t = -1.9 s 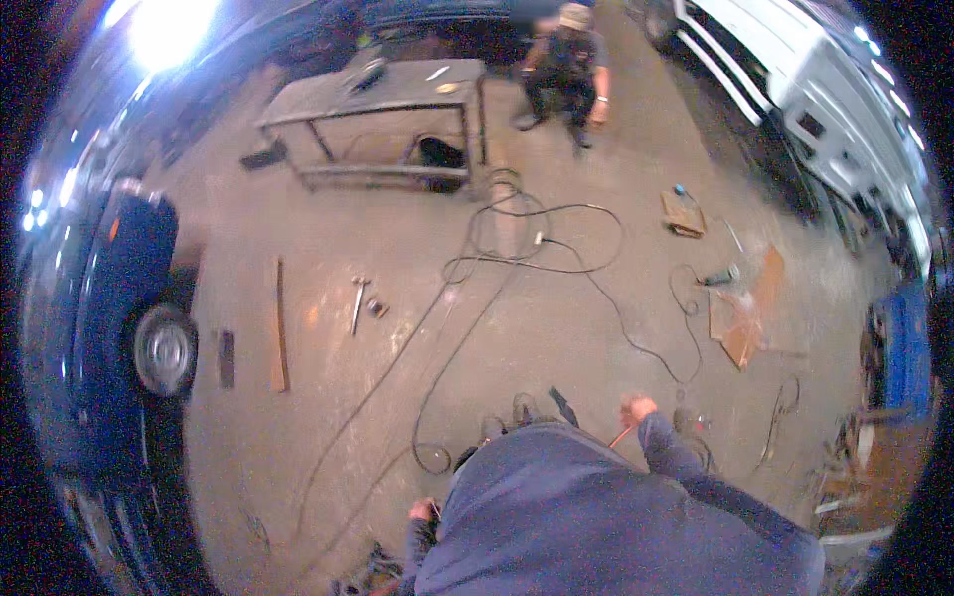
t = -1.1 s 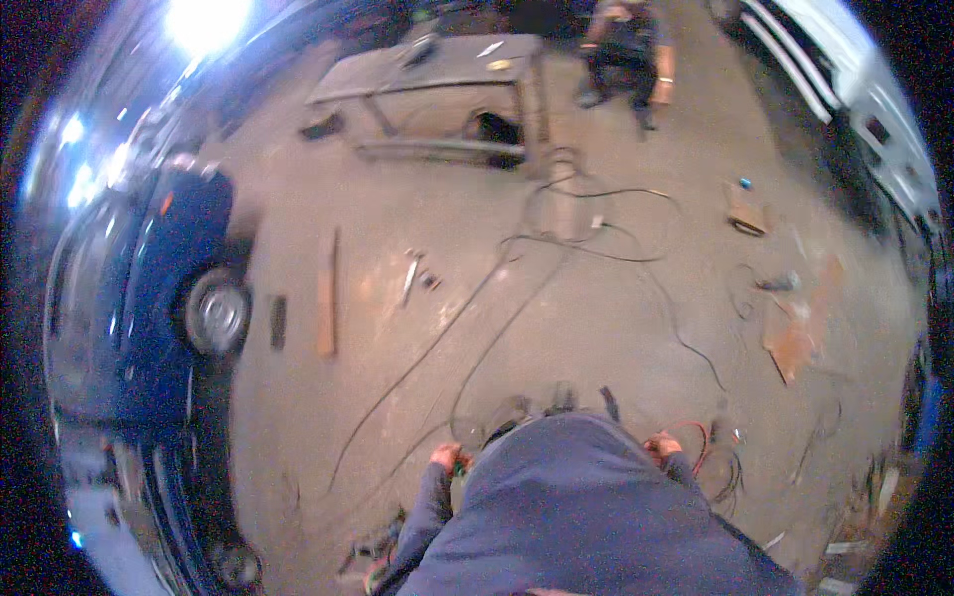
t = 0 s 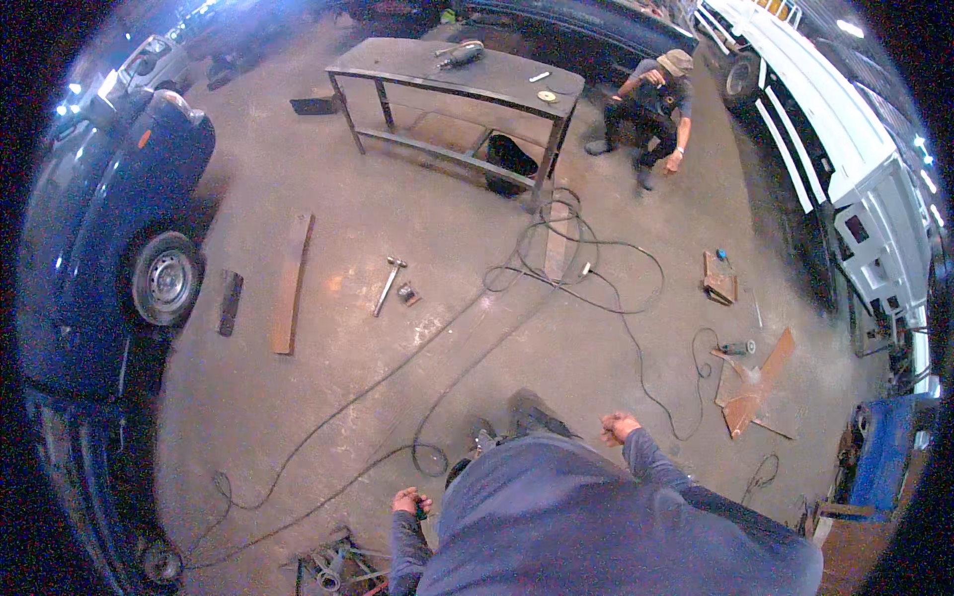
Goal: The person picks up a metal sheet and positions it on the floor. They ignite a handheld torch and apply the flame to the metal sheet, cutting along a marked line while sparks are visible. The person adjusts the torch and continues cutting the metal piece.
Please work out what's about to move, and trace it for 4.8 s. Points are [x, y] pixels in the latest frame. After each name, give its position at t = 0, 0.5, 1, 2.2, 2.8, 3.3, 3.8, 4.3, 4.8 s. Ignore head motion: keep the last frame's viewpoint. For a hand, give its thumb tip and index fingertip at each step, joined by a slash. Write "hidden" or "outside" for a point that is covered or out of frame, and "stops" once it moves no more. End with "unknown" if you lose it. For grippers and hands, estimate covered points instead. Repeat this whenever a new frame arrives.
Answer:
small green lighter: [420, 511] [435, 493] hidden hidden [251, 432] [210, 425] [196, 341] [210, 313] hidden
left hand: [415, 494]/[414, 486] [423, 472]/[422, 468] [433, 482]/[438, 478] [327, 456]/[331, 454] [243, 410]/[247, 409] [208, 404]/[211, 405] [199, 325]/[203, 322] [220, 298]/[223, 300] [211, 328]/[215, 328]
right hand: [601, 423]/[601, 422] [590, 369]/[588, 369] [565, 346]/[568, 350] [436, 346]/[442, 349] [322, 261]/[325, 263] [342, 368]/[346, 368] [327, 367]/[328, 369] [317, 413]/[317, 414] [262, 359]/[267, 361]

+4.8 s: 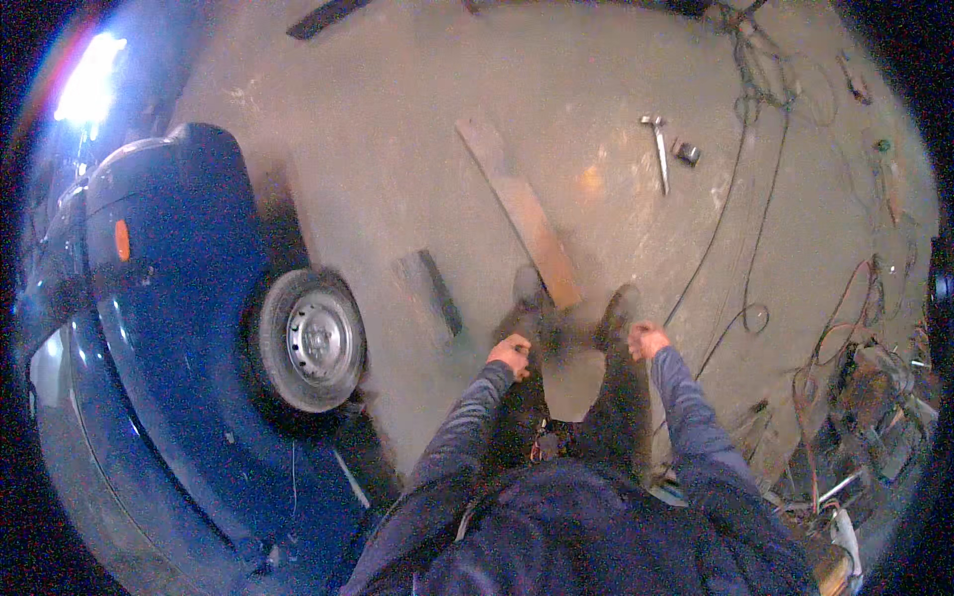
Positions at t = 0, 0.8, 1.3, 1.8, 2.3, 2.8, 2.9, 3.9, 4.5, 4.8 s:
rusty steel channel with orange paint: [520, 209] [520, 209] [528, 224] [532, 224] [510, 222] [503, 217] [516, 210] [613, 261] [604, 305] [605, 289]
left hand: [524, 353]/[528, 347] [598, 322]/[602, 314] [580, 339]/[585, 333] [588, 336]/[594, 331] [586, 329]/[592, 322] [569, 308]/[573, 304] [570, 306]/[574, 301] [565, 248]/[563, 256] [541, 273]/[541, 283] [532, 267]/[535, 279]
right hand: [631, 331]/[629, 328] [605, 297]/[595, 303] [582, 303]/[573, 303] [578, 314]/[582, 313] [568, 307]/[572, 301] [532, 289]/[539, 283] [540, 286]/[547, 283] [624, 324]/[623, 322] [634, 370]/[631, 359] [670, 358]/[663, 348]

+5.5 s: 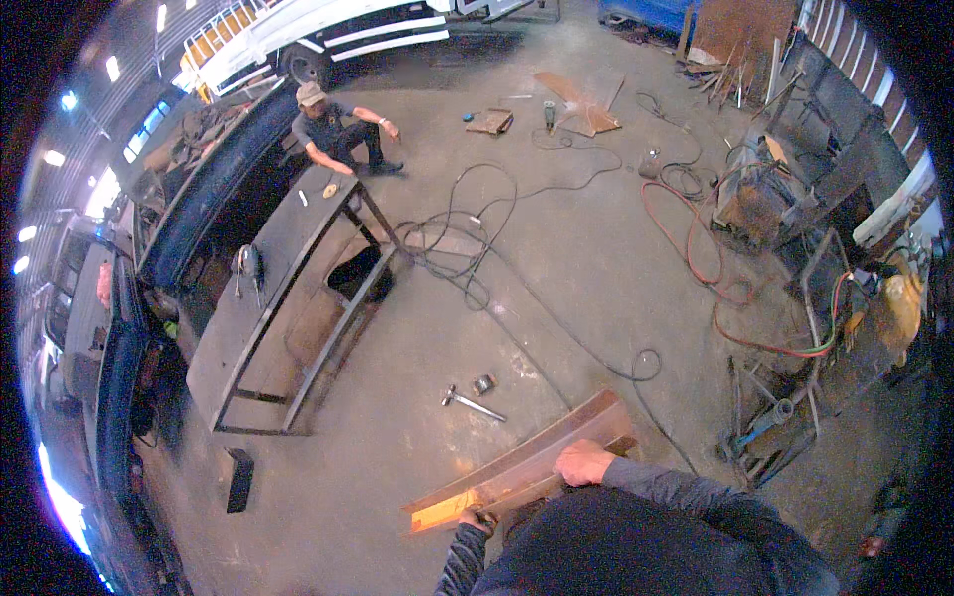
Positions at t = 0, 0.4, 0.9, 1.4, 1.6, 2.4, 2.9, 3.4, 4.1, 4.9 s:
rusty steel channel with orange paint: [519, 471] [526, 440] [553, 342] [570, 281] [567, 259] [559, 181] [557, 165] [526, 149] [507, 173] [484, 166]
left hand: [477, 506]/[485, 506] [494, 463]/[499, 462] [526, 360]/[532, 359] [538, 262]/[541, 263] [532, 250]/[537, 251] [539, 170]/[543, 173] [532, 157]/[536, 160] [507, 139]/[513, 143] [498, 158]/[498, 161] [479, 177]/[478, 181]
right hand: [569, 476]/[567, 472] [592, 423]/[588, 420] [630, 284]/[629, 287] [648, 223]/[649, 225] [643, 210]/[642, 213] [623, 129]/[626, 130] [606, 119]/[611, 124] [570, 114]/[573, 116] [551, 165]/[554, 165] [525, 163]/[527, 162]

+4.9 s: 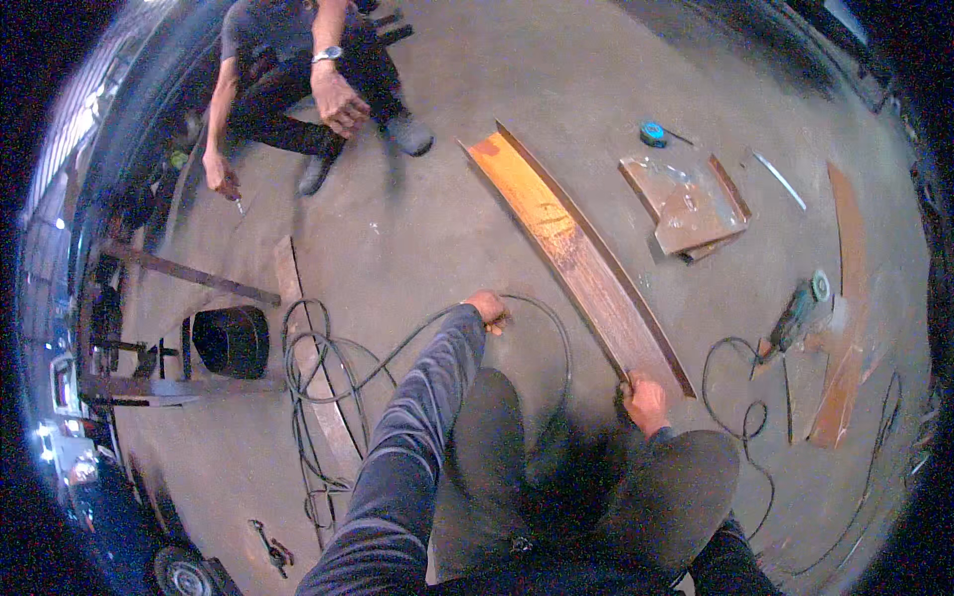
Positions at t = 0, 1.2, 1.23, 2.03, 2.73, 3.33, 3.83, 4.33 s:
flanged metal sheet with chalk marks: [686, 203] [686, 203] [686, 203] [686, 203] [686, 203] [686, 203] [687, 204] [691, 250]
black power cable: [462, 304] [439, 314] [440, 315] [402, 383] [327, 495] [345, 465] [392, 462] [430, 460]
left hand: [508, 315]/[499, 321] [483, 297]/[479, 284] [480, 299]/[478, 286] [431, 375]/[430, 364] [301, 529]/[297, 531] [368, 514]/[363, 513] [429, 552]/[430, 551] [396, 539]/[398, 537]
right hand: [623, 384]/[632, 382] [649, 375]/[655, 366] [642, 379]/[648, 370] [631, 381]/[637, 365] [629, 383]/[633, 373] [649, 324]/[650, 326] [686, 236]/[686, 237] [727, 280]/[727, 273]

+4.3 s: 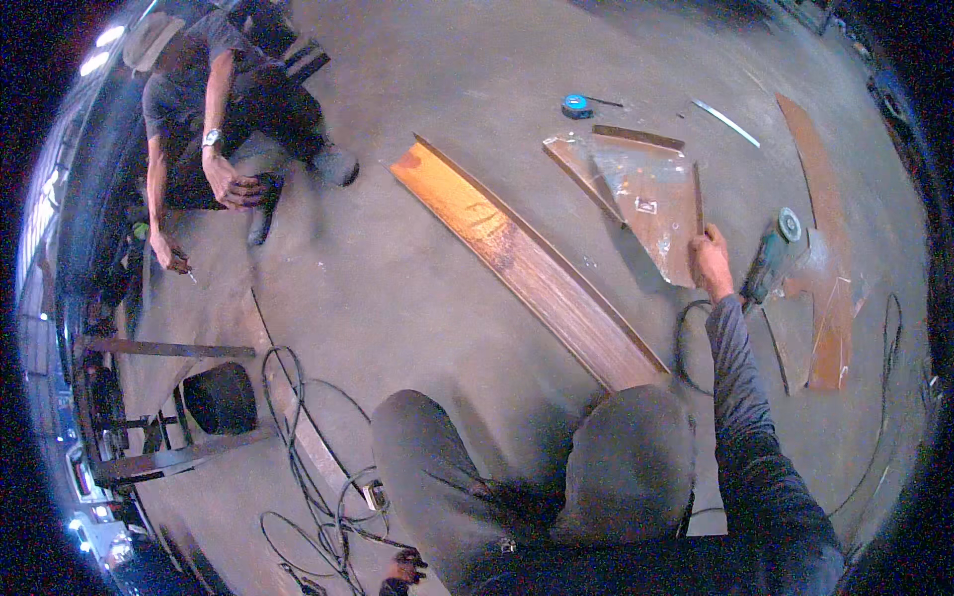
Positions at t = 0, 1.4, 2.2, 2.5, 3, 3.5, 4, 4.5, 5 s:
flanged metal sheet with chalk marks: [660, 209] [579, 279] [585, 295] stops
left hand: [422, 547]/[425, 544] [433, 505]/[433, 498] [449, 370]/[446, 359] [464, 370]/[463, 359] [469, 388]/[459, 376] [496, 391]/[493, 389] [427, 517]/[425, 515] [273, 561]/[279, 561] outside
right hand: [709, 232]/[708, 224] [656, 300]/[657, 279] [600, 532]/[604, 527] [605, 563]/[612, 557] [652, 582]/[698, 572] outside/[687, 576] outside outside outside

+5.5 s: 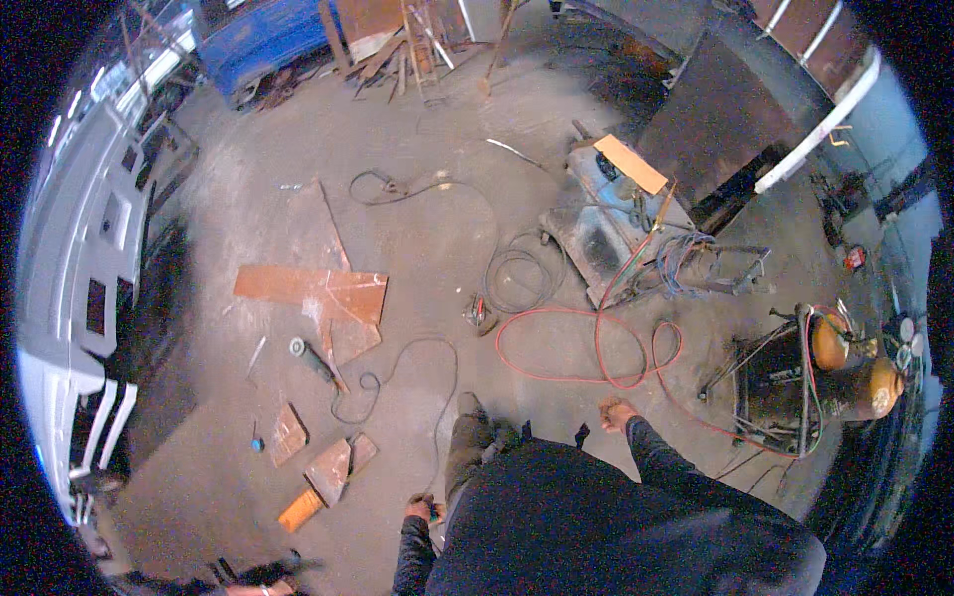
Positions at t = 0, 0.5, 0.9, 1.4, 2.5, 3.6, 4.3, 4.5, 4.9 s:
brass cutting torch with hose: [659, 221] [659, 221] [659, 221] [664, 221] [680, 197] [351, 291] [363, 410] [361, 425] [322, 430]
small green lighter: hidden hidden hidden hidden hidden [528, 479] [461, 526] [452, 538] [423, 539]
left hand: [430, 492]/[430, 492] [391, 411]/[392, 414] [494, 444]/[495, 449] [548, 450]/[551, 452] [550, 433]/[554, 436] [534, 471]/[533, 473] [463, 514]/[460, 514] [455, 526]/[454, 524] [426, 528]/[425, 527]
right hand: [607, 410]/[599, 411] [639, 310]/[635, 308] [647, 244]/[646, 244] [638, 238]/[638, 235] [665, 210]/[668, 218] [441, 349]/[417, 333] [403, 404]/[397, 403] [397, 422]/[391, 419] [347, 429]/[348, 428]

